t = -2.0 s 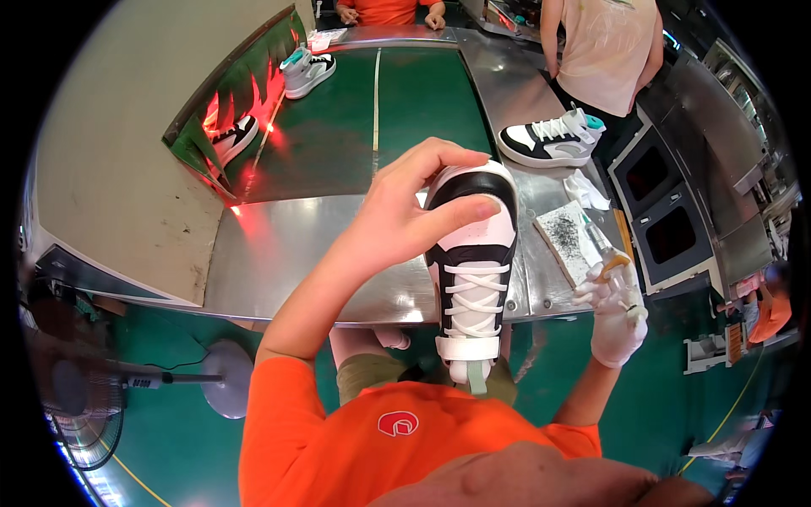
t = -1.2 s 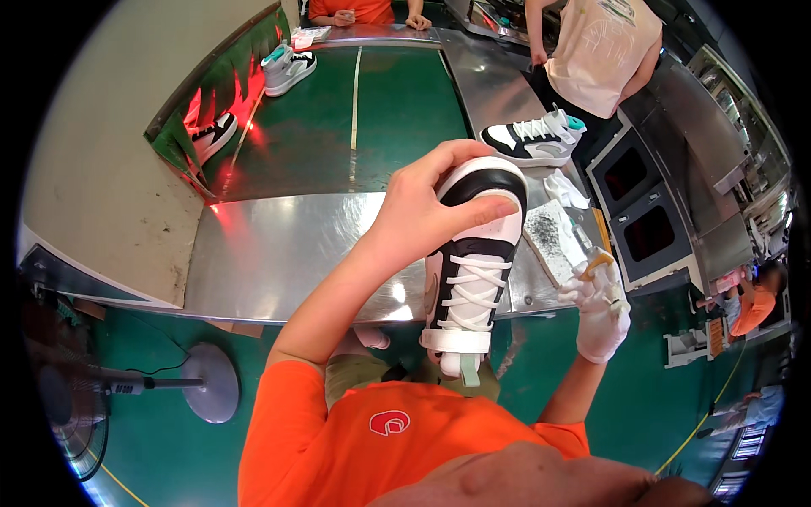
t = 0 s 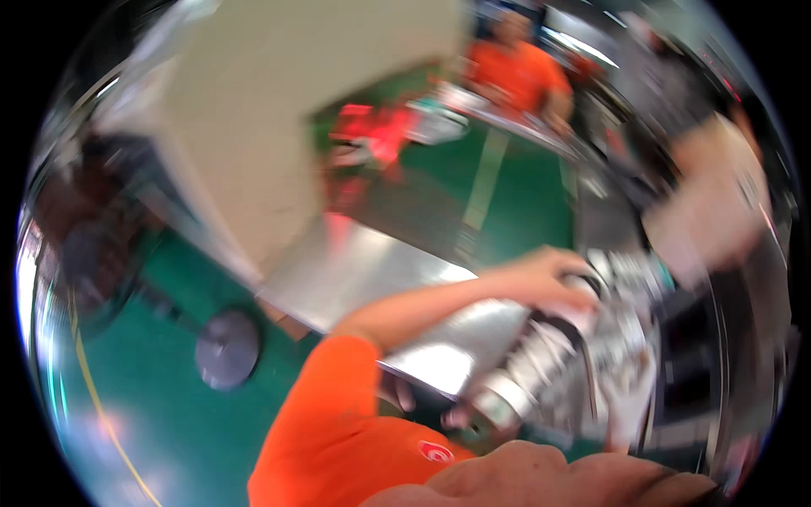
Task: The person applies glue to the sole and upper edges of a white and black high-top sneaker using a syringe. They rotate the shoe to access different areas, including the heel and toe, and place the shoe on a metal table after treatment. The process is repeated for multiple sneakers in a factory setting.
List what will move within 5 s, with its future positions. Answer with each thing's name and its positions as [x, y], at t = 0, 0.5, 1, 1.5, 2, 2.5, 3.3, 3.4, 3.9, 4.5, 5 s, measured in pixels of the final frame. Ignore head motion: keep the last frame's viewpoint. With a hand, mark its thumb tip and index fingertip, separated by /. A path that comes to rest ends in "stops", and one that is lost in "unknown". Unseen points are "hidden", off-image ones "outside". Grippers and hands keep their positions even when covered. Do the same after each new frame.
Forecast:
white and black high-top sneaker: [627, 273] [627, 273] [627, 273] [627, 273] [641, 286] [630, 281] [482, 309] [506, 317] [531, 318] [533, 290] [533, 290]
glue syringe: [619, 350] [593, 387] [646, 353] [645, 349] [608, 376] [594, 370] [597, 367] [595, 366] [589, 368] [598, 379] [631, 359]
left hand: [587, 310]/[589, 288] [418, 178]/[410, 190] [561, 266]/[558, 262] [622, 338]/[626, 333] [620, 284]/[635, 262] [618, 287]/[625, 253] [475, 320]/[452, 271] [493, 362]/[479, 312] [512, 342]/[530, 317] [557, 234]/[574, 200] [549, 229]/[571, 204]
right hand: [602, 377]/[642, 345] [567, 388]/[604, 374] [649, 363]/[646, 352] [670, 369]/[657, 359] [576, 393]/[609, 374] [560, 386]/[592, 369] [564, 381]/[601, 362] [564, 380]/[599, 363] [561, 380]/[589, 362] [571, 394]/[598, 371] [586, 415]/[626, 356]

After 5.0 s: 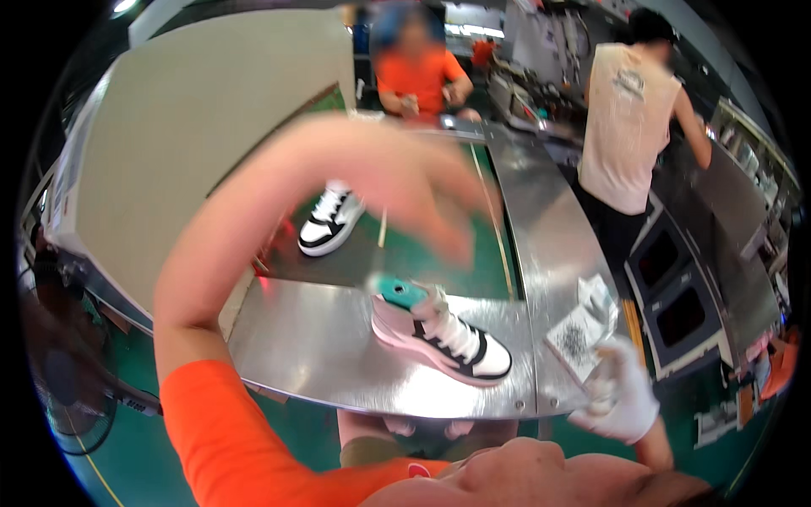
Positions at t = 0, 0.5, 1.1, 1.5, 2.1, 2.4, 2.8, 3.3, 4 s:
white and black high-top sneaker: [438, 333] [462, 346] [423, 362] [417, 360] [425, 364] [425, 363] [429, 363] stops
glue syringe: [608, 340] [602, 359] [486, 337] [463, 332] [456, 331] [464, 337] [479, 338] [497, 340] [524, 351]
left hand: [453, 253]/[480, 210] [437, 347]/[465, 317] [404, 386]/[414, 372] [405, 384]/[417, 372] [407, 385]/[416, 377] [408, 386]/[417, 374] [404, 386]/[416, 375] [402, 382]/[415, 372] [400, 376]/[409, 366]
right hand: [576, 411]/[601, 338] [588, 390]/[601, 354] [583, 356]/[491, 336] [538, 341]/[470, 338] [502, 329]/[476, 332] [518, 347]/[478, 340] [579, 345]/[489, 336] [596, 336]/[509, 341] [617, 356]/[539, 353]

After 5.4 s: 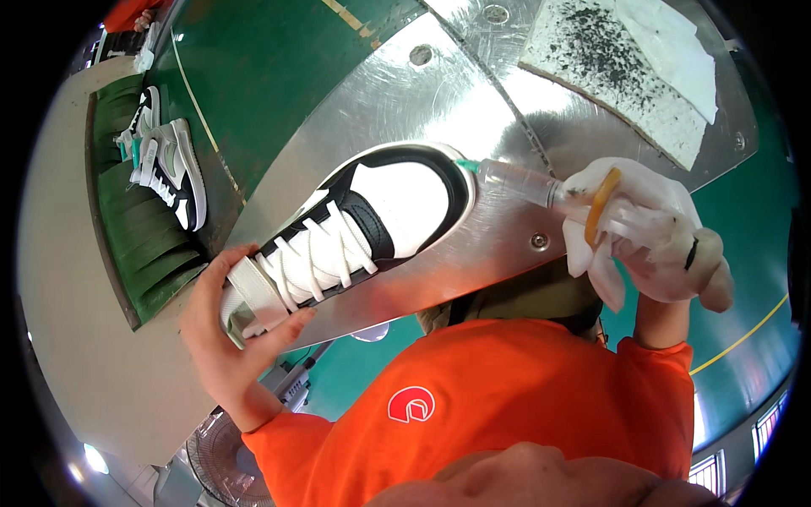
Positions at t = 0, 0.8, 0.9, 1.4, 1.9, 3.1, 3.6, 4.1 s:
white and black high-top sneaker: [348, 234] [369, 251] [362, 262] [365, 265] [355, 269] [322, 271] [319, 275] [310, 278]
glue syringe: [551, 194] [517, 197] [503, 213] [482, 260] [445, 322] [312, 292] [310, 302] [315, 310]
left hand: [302, 312]/[244, 252] [373, 363]/[294, 292] [375, 381]/[294, 302] [380, 151]/[359, 118] [413, 147]/[377, 111] [190, 224]/[210, 211] [186, 232]/[205, 219] [185, 240]/[203, 227]
right hand: [612, 199]/[574, 203] [564, 277]/[522, 196] [550, 344]/[505, 213] [499, 391]/[480, 273] [460, 421]/[437, 340] [436, 439]/[323, 300] [422, 449]/[330, 293] [417, 443]/[328, 293]

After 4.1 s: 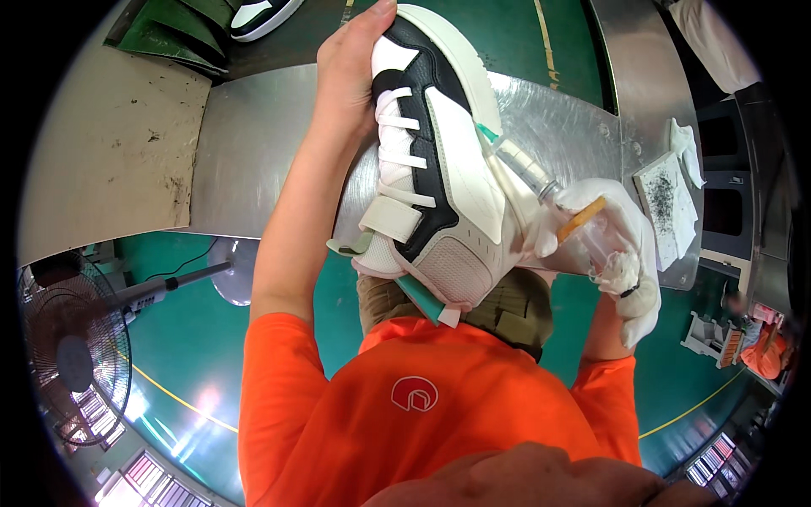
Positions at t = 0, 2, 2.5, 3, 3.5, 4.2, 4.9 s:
white and black high-top sneaker: [437, 165] [429, 176] [398, 169] [363, 175] [353, 187] [393, 217] [439, 232]
glue syringe: [547, 190] [590, 248] [592, 237] [588, 239] [591, 238] [580, 241] [584, 260]
left hand: [377, 6]/[400, 23] [381, 11]/[391, 28] [371, 21]/[377, 51] [334, 47]/[336, 73] [281, 205]/[286, 210] [390, 356]/[373, 309] [466, 358]/[458, 321]
right hand: [614, 328]/[554, 188] [641, 307]/[591, 222] [615, 292]/[576, 231] [619, 304]/[583, 256] [613, 310]/[581, 267] [605, 275]/[562, 249] [627, 307]/[559, 247]

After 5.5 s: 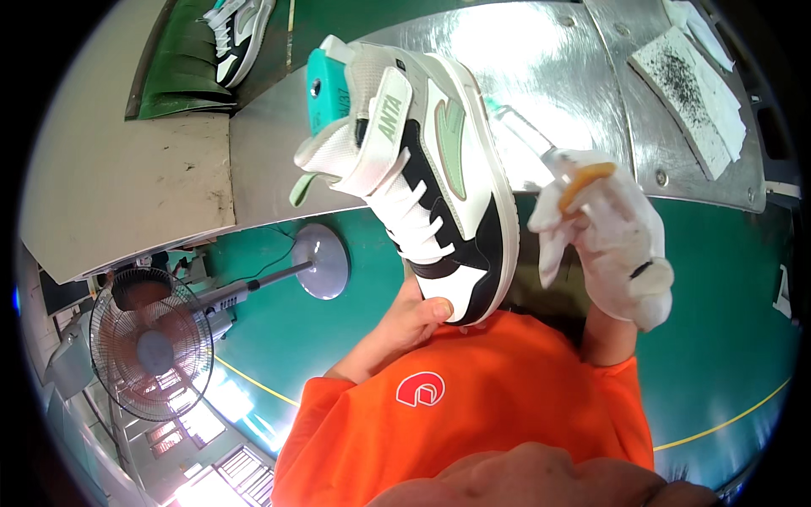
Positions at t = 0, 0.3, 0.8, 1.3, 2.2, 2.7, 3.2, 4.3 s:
white and black high-top sneaker: [418, 177] [417, 160] [488, 100] [512, 99] [514, 111] [519, 104] [505, 90] [516, 86]
glue syringe: [553, 155] [559, 63] [698, 74] [741, 147] [706, 67] [712, 83] [684, 73] [666, 140]
left hand: [442, 306]/[470, 263] [431, 279]/[473, 255] [577, 196]/[598, 223] [436, 120]/[458, 41] [443, 136]/[453, 67] [450, 128]/[464, 55] [435, 103]/[442, 28] [463, 93]/[458, 21]
right hand: [624, 292]/[548, 147] [519, 193]/[556, 72] [651, 109]/[694, 62] [670, 134]/[732, 130] [648, 84]/[702, 57] [648, 84]/[703, 67] [646, 94]/[683, 65] [600, 180]/[636, 116]

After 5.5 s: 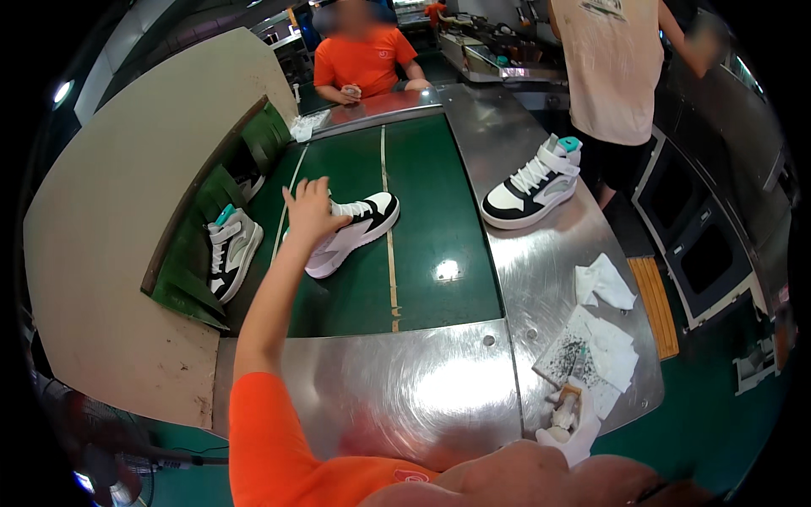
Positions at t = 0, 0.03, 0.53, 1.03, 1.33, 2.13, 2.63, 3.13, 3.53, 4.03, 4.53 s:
white and black high-top sneaker: [348, 232] [327, 235] stops
white and black high-top sneaker: [533, 186] [533, 186] [533, 186] [533, 186] [533, 186] [533, 186] [533, 186] [527, 184] [501, 239] [355, 385] [375, 382]
glue syringe: [570, 390] [572, 389] hidden hidden hidden hidden [562, 360] [557, 394] [553, 386] [557, 367] [564, 366]
left hand: [345, 217]/[328, 180] [348, 213]/[334, 172] [336, 386]/[335, 369] [171, 468]/[167, 470] [182, 453]/[162, 448] [290, 473]/[277, 470] [342, 485]/[353, 467] [514, 208]/[485, 166] [505, 262]/[471, 230] [421, 447]/[363, 405] [471, 480]/[483, 448]
right hand: [536, 429]/[569, 384] [537, 428]/[570, 383] [511, 418]/[534, 376] [440, 350]/[464, 306] [405, 361]/[419, 332] [456, 354]/[476, 324] [540, 374]/[568, 345] [512, 433]/[553, 389] [513, 422]/[550, 380] [526, 387]/[551, 358] [535, 386]/[560, 356]

